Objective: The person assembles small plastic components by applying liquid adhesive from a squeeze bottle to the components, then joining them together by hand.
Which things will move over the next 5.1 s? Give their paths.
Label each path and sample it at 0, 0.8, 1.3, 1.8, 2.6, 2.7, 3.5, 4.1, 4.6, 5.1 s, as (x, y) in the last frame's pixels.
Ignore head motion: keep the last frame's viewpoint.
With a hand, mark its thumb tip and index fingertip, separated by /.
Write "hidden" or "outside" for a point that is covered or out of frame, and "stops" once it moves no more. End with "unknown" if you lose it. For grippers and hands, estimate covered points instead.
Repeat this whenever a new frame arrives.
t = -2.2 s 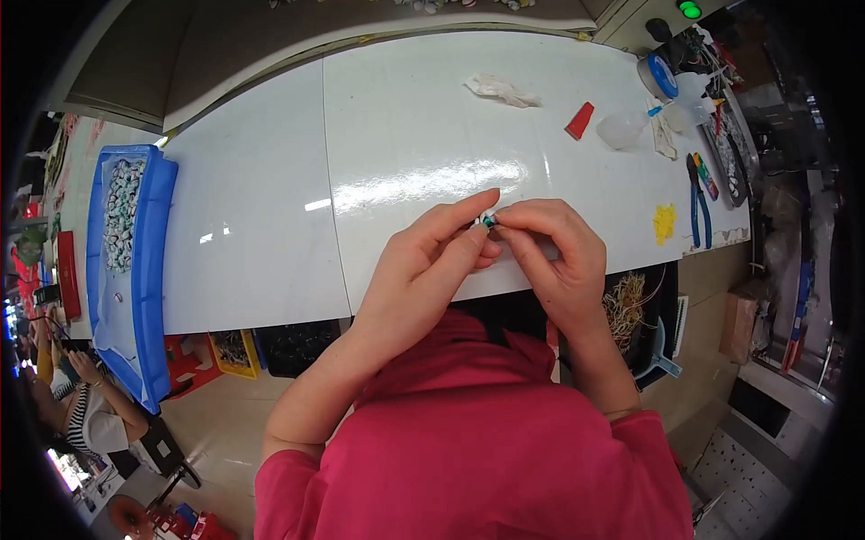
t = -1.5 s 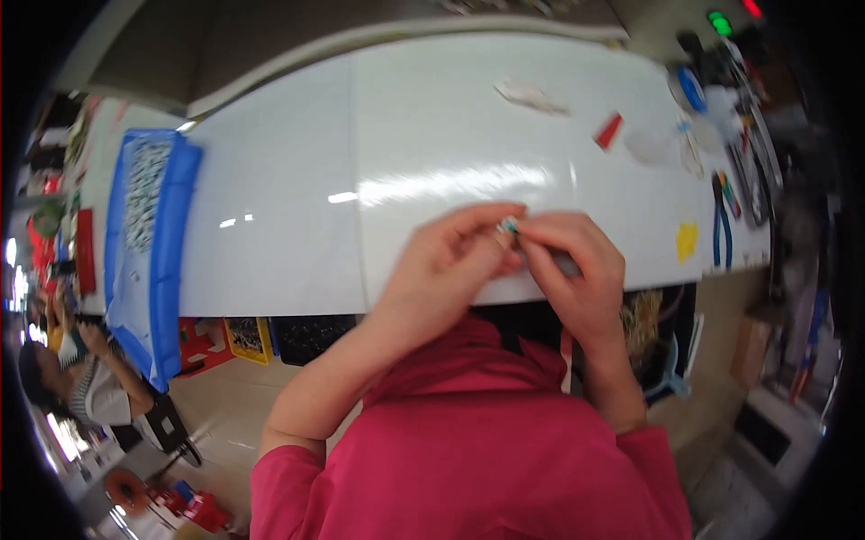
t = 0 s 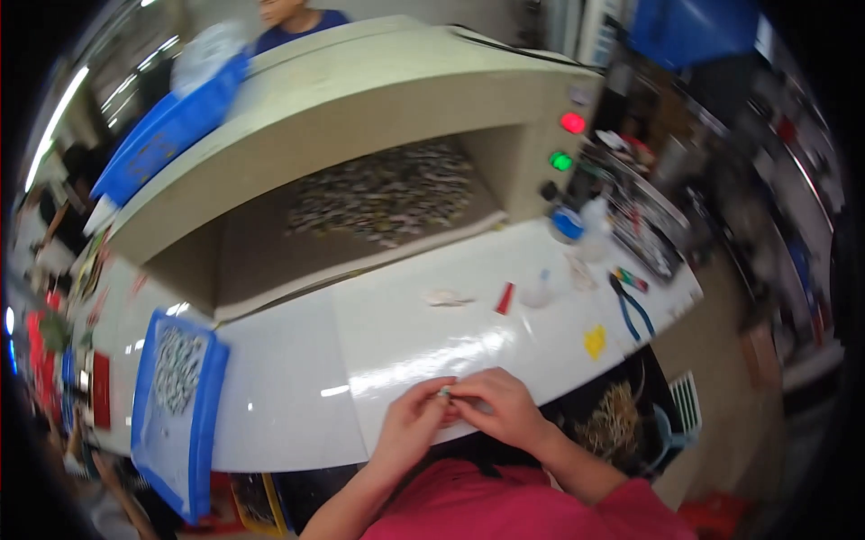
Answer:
small white and teal figurine: (445, 393) (481, 382) (483, 376) (487, 380) (484, 386) (482, 386) (482, 389) (466, 393) stops
left hand: (444, 397)/(453, 383) (479, 392)/(485, 374) (479, 391)/(486, 373) (481, 395)/(486, 376) (485, 396)/(488, 379) (483, 393)/(487, 378) (484, 398)/(486, 380) (466, 402)/(477, 383) stops
right hand: (460, 406)/(458, 392) (492, 395)/(491, 385) (497, 383)/(498, 372) (493, 392)/(499, 378) (498, 394)/(497, 384) (495, 394)/(494, 385) (496, 399)/(494, 389) (481, 402)/(480, 392) stops

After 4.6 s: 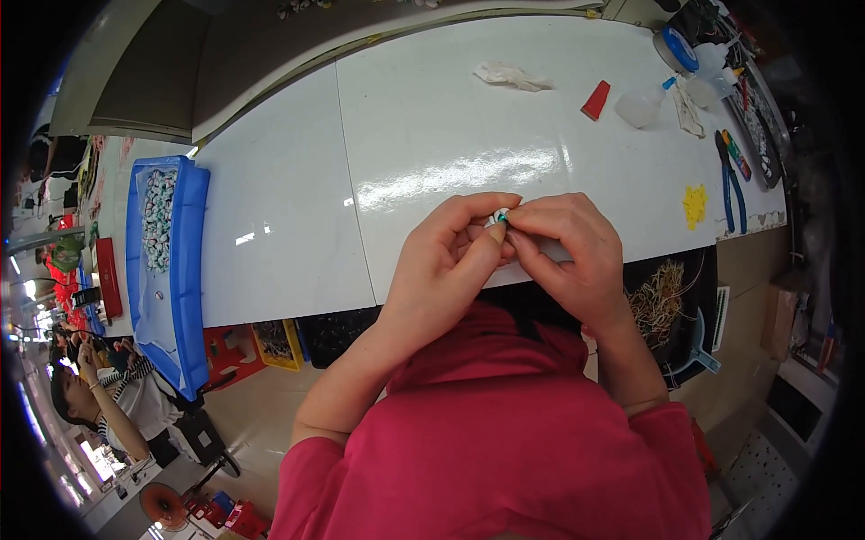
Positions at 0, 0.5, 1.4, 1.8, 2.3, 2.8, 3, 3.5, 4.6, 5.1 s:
small white and teal figurine: (497, 217) (503, 214) (496, 211) (493, 210) (499, 210) (502, 209) (505, 207) (536, 198) (527, 190) (478, 193)
left hand: (498, 231)/(512, 204) (501, 229)/(513, 200) (493, 224)/(507, 198) (491, 223)/(503, 196) (498, 224)/(510, 198) (502, 222)/(513, 196) (505, 221)/(516, 195) (523, 196)/(540, 179) (515, 186)/(539, 168) (459, 199)/(484, 169)

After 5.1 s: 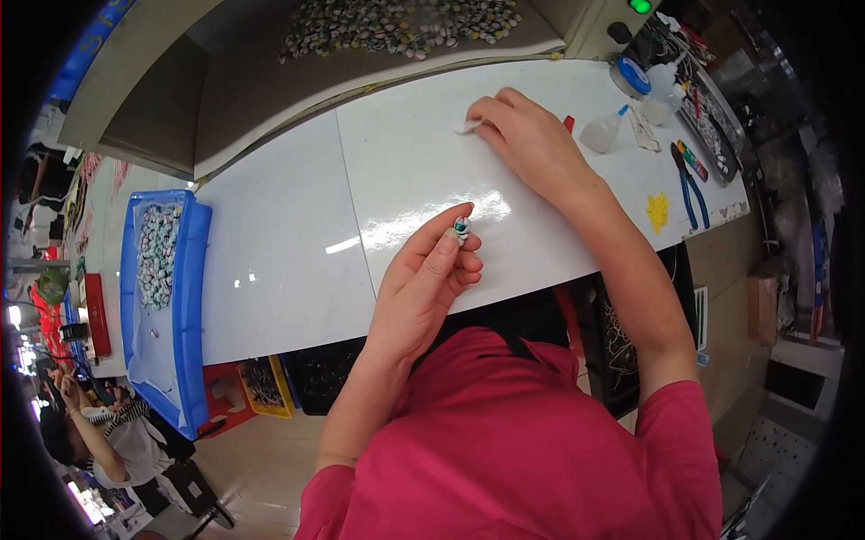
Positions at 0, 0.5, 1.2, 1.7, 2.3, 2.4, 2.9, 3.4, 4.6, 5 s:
small white and teal figurine: (461, 231) (451, 238) (458, 234) (492, 253) (263, 233) hidden hidden hidden hidden hidden
small white and teal figurine: hidden hidden hidden hidden hidden hidden hidden (423, 190) (487, 234) (514, 235)
crumpled white tissue: (472, 127) (471, 229) (522, 214) (500, 191) (471, 164) stops
small yellow tab: hidden hidden hidden hidden hidden hidden hidden (437, 197) (501, 229) (585, 216)
left hand: (446, 236)/(465, 210) (431, 236)/(457, 224) (446, 238)/(466, 222) (495, 269)/(487, 240) (273, 253)/(256, 228) (173, 249)/(153, 233) (333, 67)/(320, 59) (419, 189)/(419, 165) (482, 251)/(476, 228) (499, 235)/(509, 214)
right hand: (491, 126)/(485, 114) (472, 229)/(462, 221) (514, 212)/(509, 202) (480, 212)/(470, 204) (545, 229)/(530, 229) (540, 232)/(525, 232) (492, 248)/(482, 232) (506, 238)/(507, 225) (512, 237)/(512, 225) (598, 224)/(600, 214)

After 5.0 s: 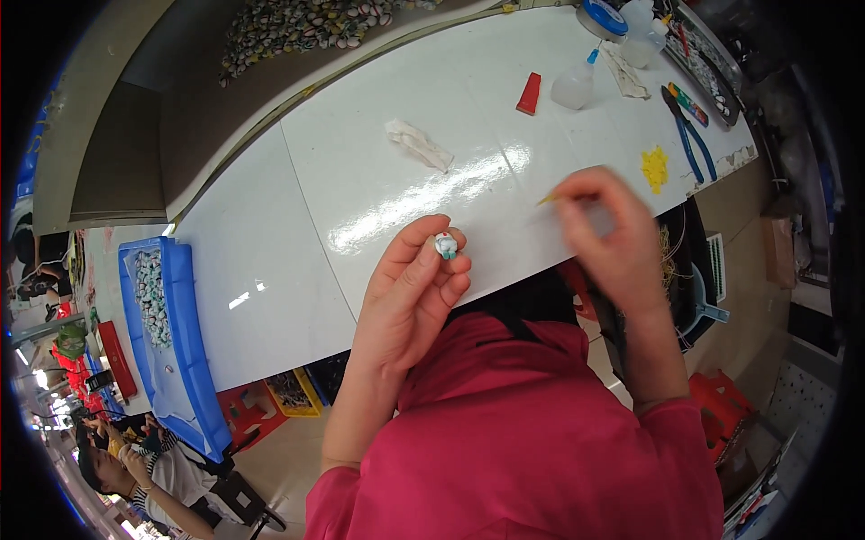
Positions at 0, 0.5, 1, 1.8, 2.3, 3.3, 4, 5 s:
small white and teal figurine: (446, 247) (420, 245) (451, 255) (410, 268) (412, 268) (417, 270) (426, 265) (429, 266)
glue squeeze bottle with blue needle tip: (573, 86) (573, 86) (573, 86) (556, 236) (528, 259) (531, 260) (532, 255) (550, 239)
left hand: (423, 252)/(438, 220) (421, 252)/(415, 214) (450, 267)/(441, 237) (411, 282)/(408, 251) (417, 281)/(411, 248) (422, 281)/(416, 248) (429, 281)/(415, 256) (428, 284)/(420, 257)
right hand: (568, 208)/(568, 195) (672, 184)/(674, 175) (648, 131)/(655, 103) (534, 276)/(539, 219) (516, 298)/(522, 247) (519, 292)/(527, 245) (518, 290)/(525, 245) (531, 265)/(536, 219)

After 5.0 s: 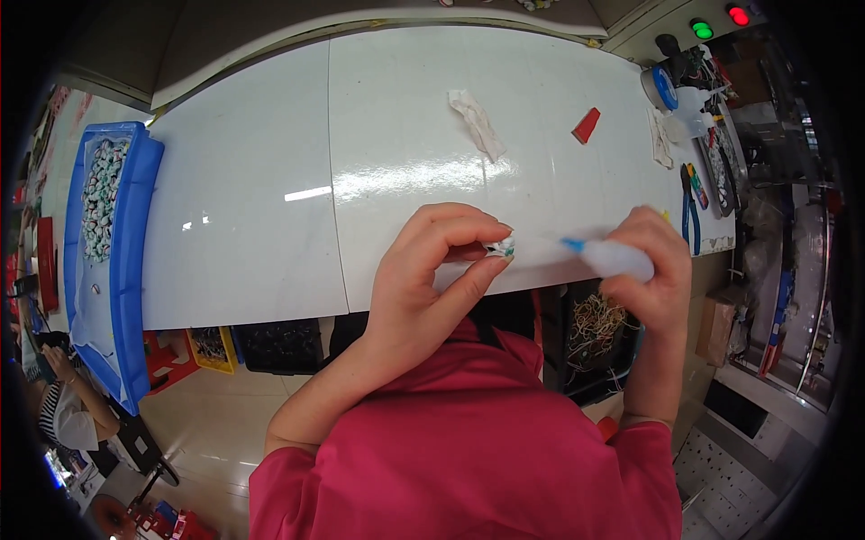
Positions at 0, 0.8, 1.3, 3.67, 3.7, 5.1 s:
small white and teal figurine: (501, 247) (522, 227) (523, 232) (507, 245) (507, 246) (461, 252)
crumpled white tissue: (476, 124) (476, 124) (476, 124) (476, 124) (476, 124) (471, 222)
glue squeeze bottle with blue needle tip: (618, 259) (622, 140) stops
left hand: (489, 265)/(499, 234) (510, 247)/(519, 210) (508, 245)/(523, 215) (499, 261)/(509, 234) (499, 261)/(509, 234) (465, 266)/(464, 237)
right hand: (593, 276)/(610, 237) (542, 239)/(544, 218) (538, 236)/(541, 220) (525, 249)/(530, 236) (526, 249)/(529, 236) (522, 268)/(501, 244)

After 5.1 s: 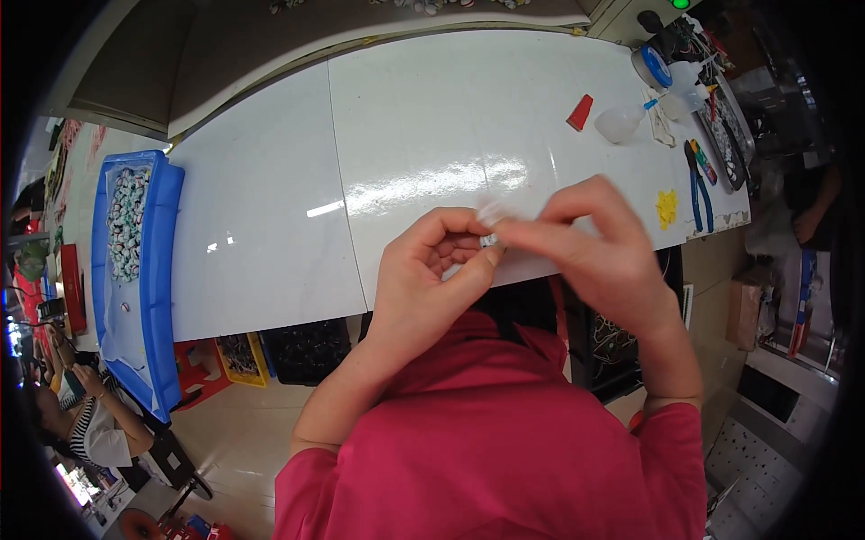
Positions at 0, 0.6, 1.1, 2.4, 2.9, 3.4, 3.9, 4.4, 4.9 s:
small white and teal figurine: (488, 240) (514, 219) (515, 215) (516, 216) (506, 213) hidden hidden hidden hidden
crumpled white tissue: (495, 213) (547, 155) stops
left hand: (493, 253)/(489, 226) (510, 236)/(509, 199) (504, 228)/(512, 196) (506, 229)/(516, 199) (513, 231)/(508, 192) (218, 215)/(210, 194) (262, 48)/(252, 37) (315, 21)/(308, 9) (518, 222)/(516, 176)
right hand: (547, 251)/(525, 227) (536, 224)/(533, 212) (532, 216)/(532, 205) (531, 217)/(533, 206) (533, 217)/(533, 204) (565, 206)/(559, 180) (554, 200)/(544, 170) (566, 200)/(555, 168) (533, 217)/(539, 195)

